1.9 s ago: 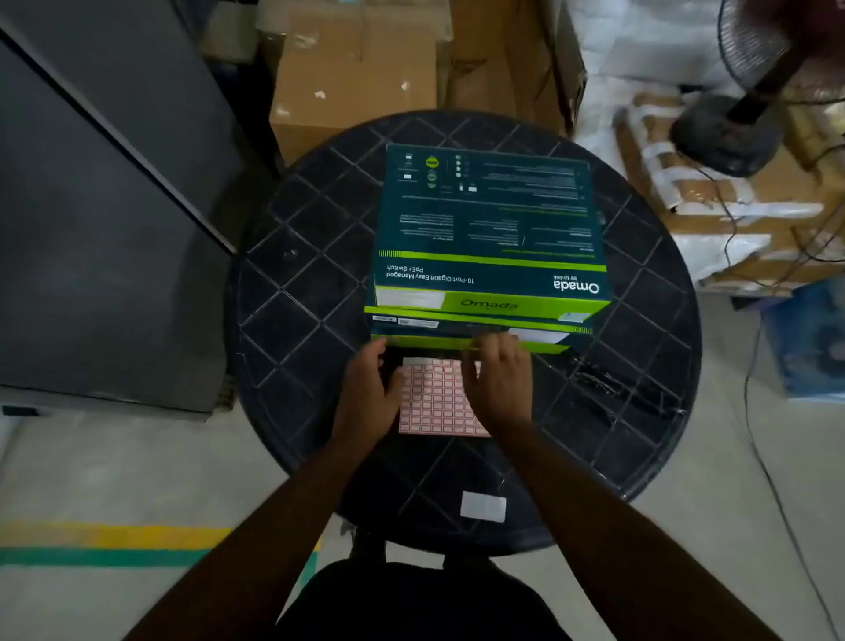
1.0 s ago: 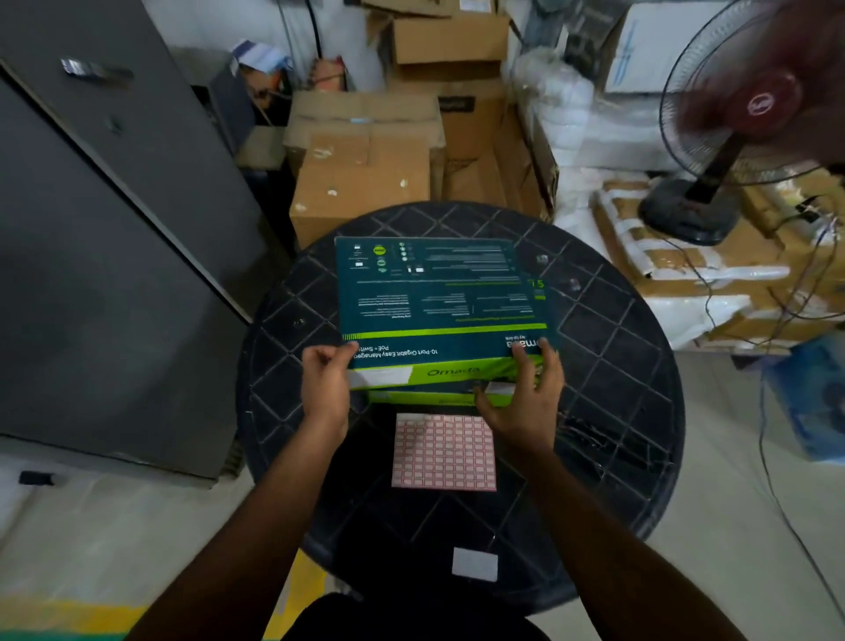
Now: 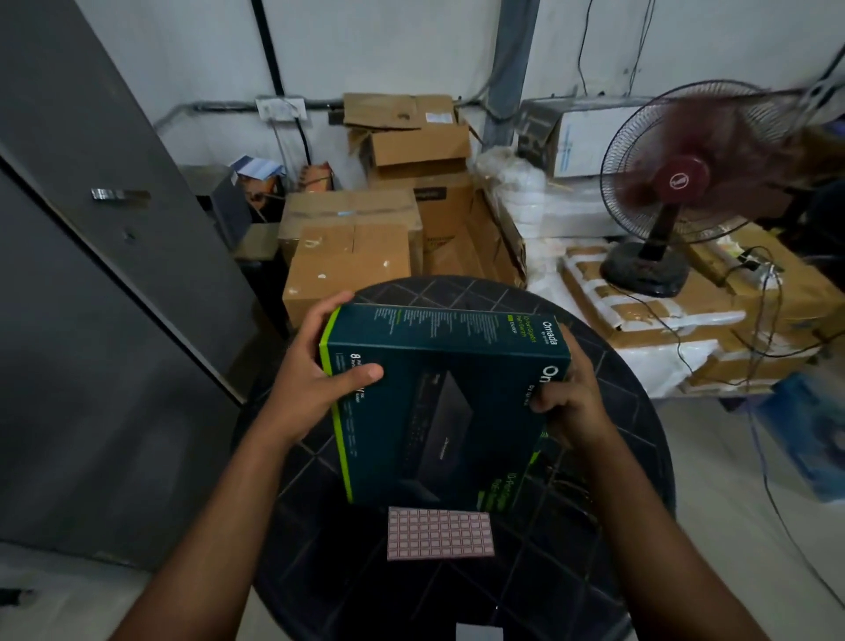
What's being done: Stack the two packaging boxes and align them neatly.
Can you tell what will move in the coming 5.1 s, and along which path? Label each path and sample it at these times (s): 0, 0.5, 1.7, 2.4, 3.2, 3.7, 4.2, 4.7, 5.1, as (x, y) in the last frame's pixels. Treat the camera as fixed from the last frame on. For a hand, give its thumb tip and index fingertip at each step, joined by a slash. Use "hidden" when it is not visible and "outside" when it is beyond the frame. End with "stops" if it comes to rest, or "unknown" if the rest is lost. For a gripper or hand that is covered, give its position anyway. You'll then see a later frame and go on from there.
teal and green Omada switch box: (442, 403) (445, 459) (401, 410) (418, 419) (438, 456) stops
left hand: (381, 372)/(356, 300) (392, 461)/(376, 386) (399, 298)/(406, 321) (402, 339)/(426, 335) (379, 430)/(374, 389) (374, 422)/(371, 397) (370, 420)/(371, 404) stops
right hand: (538, 406)/(520, 336) (524, 475)/(514, 403) (436, 436)/(443, 350) (439, 417)/(421, 317) (432, 412)/(435, 378) (378, 413)/(380, 402) (421, 420)/(419, 396) (460, 416)/(465, 397) (510, 416)/(509, 392)

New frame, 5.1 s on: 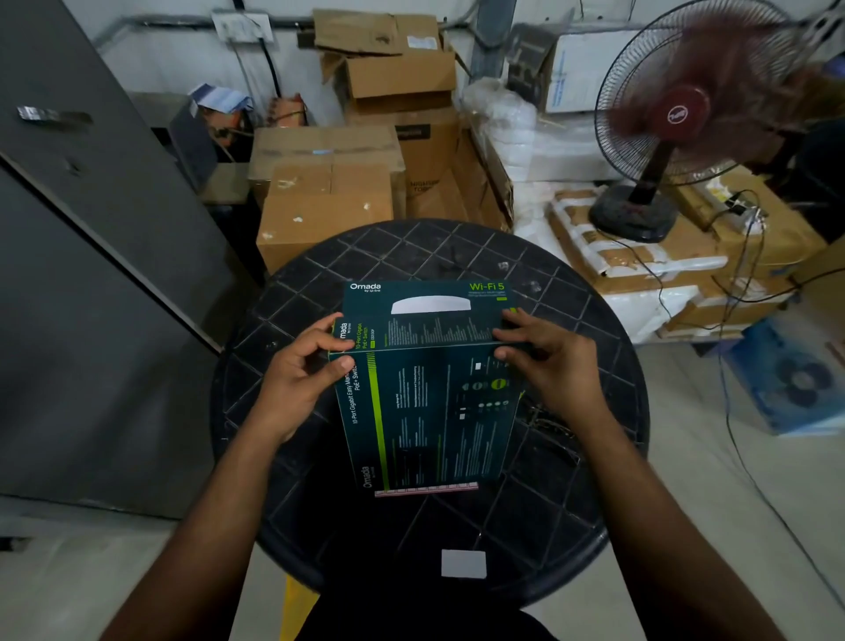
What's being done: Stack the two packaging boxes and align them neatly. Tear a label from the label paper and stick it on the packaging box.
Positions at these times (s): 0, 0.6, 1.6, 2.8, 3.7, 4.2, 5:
teal and green Omada switch box: (426, 399) (432, 354) (428, 363) (397, 417) (417, 444) stops
sheet of red-bordered labels: (426, 489) (426, 489) (439, 502) (408, 352) (410, 382) (416, 391) (397, 362)
left hand: (353, 364)/(354, 348) (352, 333)/(329, 300) (364, 345)/(342, 311) (356, 342)/(369, 312) (364, 338)/(378, 342) (382, 337)/(393, 333) (388, 331)/(398, 332)
right hand: (499, 355)/(498, 331) (519, 401)/(520, 415) (443, 507)/(447, 451) (430, 326)/(426, 313) (423, 330)/(418, 345) (432, 326)/(423, 342) (407, 338)/(409, 316)

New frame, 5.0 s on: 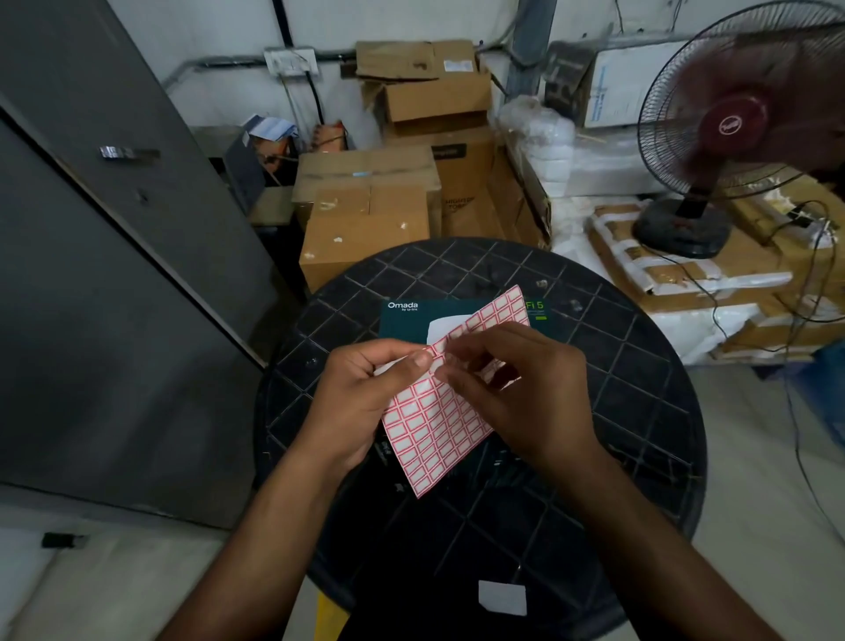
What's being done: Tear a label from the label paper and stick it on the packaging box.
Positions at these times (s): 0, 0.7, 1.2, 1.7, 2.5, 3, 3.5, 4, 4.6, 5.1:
sheet of red-bordered labels: (449, 403) (460, 425) (458, 401) (462, 390) (479, 460) (565, 495) (564, 485) (556, 467) (565, 470) (566, 472)
small red-bordered label: hidden hidden hidden (458, 343) (473, 388) hidden hidden hidden hidden hidden
left hand: (430, 357)/(440, 358) (438, 367)/(452, 369) (439, 362)/(453, 364) (434, 361)/(448, 365) (454, 392)/(458, 359) (505, 369)/(513, 356) (516, 383)/(523, 374) (525, 389)/(521, 375) (522, 398)/(518, 379) (511, 400)/(507, 380)
right hand: (449, 365)/(451, 342) (462, 359)/(456, 360) (466, 352)/(465, 354) (468, 334)/(468, 341) (495, 400)/(488, 398) (625, 456)/(618, 462) (591, 447)/(597, 456) (558, 498)/(551, 467) (551, 495)/(546, 461) (559, 470)/(558, 461)

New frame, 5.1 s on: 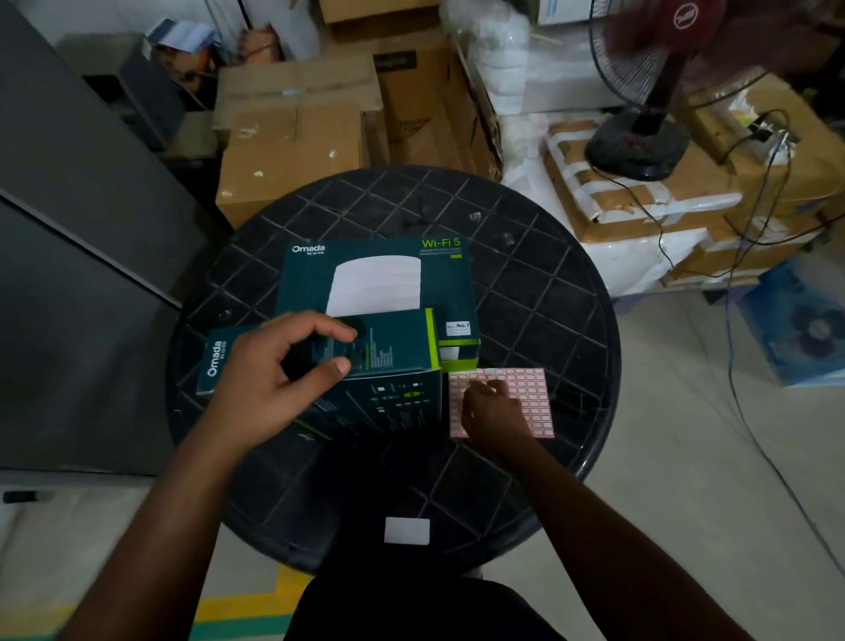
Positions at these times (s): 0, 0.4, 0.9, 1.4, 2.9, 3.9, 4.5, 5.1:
small red-bordered label: hidden (475, 358) (340, 367) (317, 373) (306, 375) (309, 376) (309, 362) (309, 349)
left hand: (346, 359)/(350, 336) (280, 397)/(288, 361) (286, 399)/(293, 357) (295, 388)/(302, 366) (297, 387)/(304, 365) (294, 381)/(302, 363) (301, 379)/(298, 350) (293, 370)/(296, 354)
right hand: (466, 412)/(468, 403) (486, 364)/(476, 373) (358, 368)/(350, 373) (332, 372)/(337, 370) (325, 380)/(319, 368) (309, 372)/(317, 366) (305, 364)/(312, 361) (321, 353)/(329, 354)

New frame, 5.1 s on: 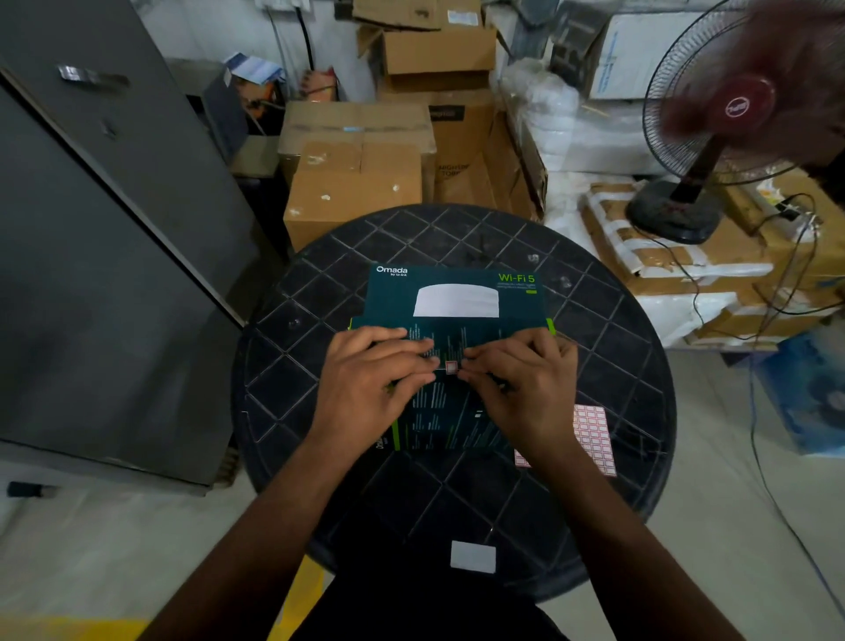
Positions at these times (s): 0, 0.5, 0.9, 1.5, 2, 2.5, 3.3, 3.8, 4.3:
teal and green Omada switch box: (452, 391) (451, 377) (451, 374) (451, 375) (460, 394) (456, 364) (471, 383) (475, 389) (439, 393)
left hand: (437, 375)/(437, 361) (372, 370)/(368, 349) (363, 363)/(363, 342) (359, 363)/(361, 349) (511, 397)/(515, 304) (377, 367)/(382, 276) (457, 394)/(455, 325) (415, 403)/(434, 312) (395, 391)/(388, 349)
right hand: (462, 363)/(468, 365) (502, 369)/(508, 353) (535, 361)/(533, 346) (551, 368)/(551, 360) (549, 389)/(563, 379) (516, 418)/(516, 317) (530, 434)/(541, 348) (492, 403)/(488, 299) (443, 396)/(441, 351)

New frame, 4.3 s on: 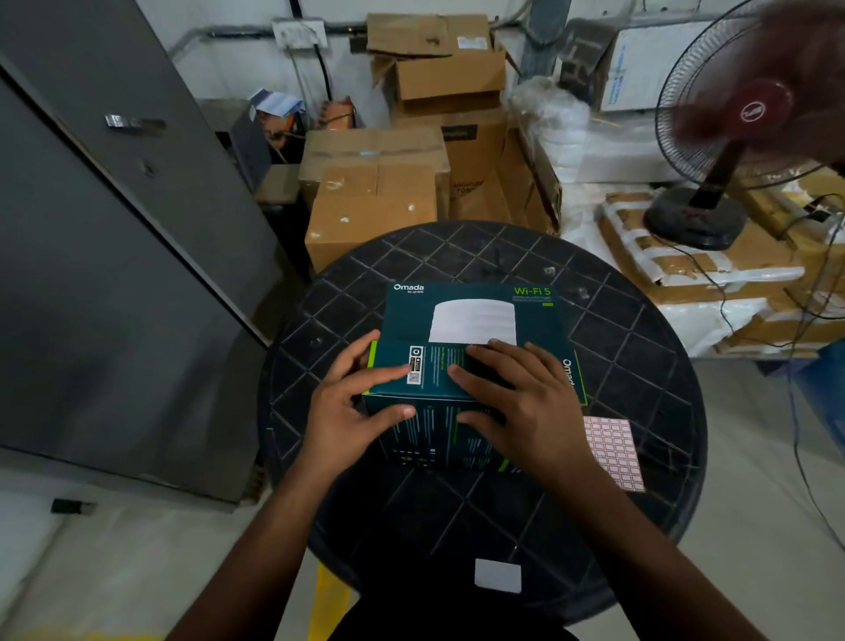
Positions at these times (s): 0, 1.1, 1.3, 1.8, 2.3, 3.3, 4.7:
teal and green Omada switch box: (456, 407) (480, 396) (490, 395) (492, 394) (491, 391) (470, 455) (470, 455)
sheet of red-bordered labels: (609, 453) (609, 453) (599, 448) (598, 449) (642, 432) (502, 374) (469, 431)
left hand: (413, 406)/(405, 365) (411, 384)/(429, 369) (422, 389)/(441, 369) (432, 382)/(442, 366) (432, 376)/(455, 355) (423, 328)/(439, 330) (447, 378)/(454, 378)
right hand: (460, 411)/(457, 366) (587, 397)/(594, 365) (595, 434)/(615, 425) (588, 468)/(647, 456) (652, 437)/(657, 433) (527, 397)/(534, 376) (475, 360)/(471, 374)

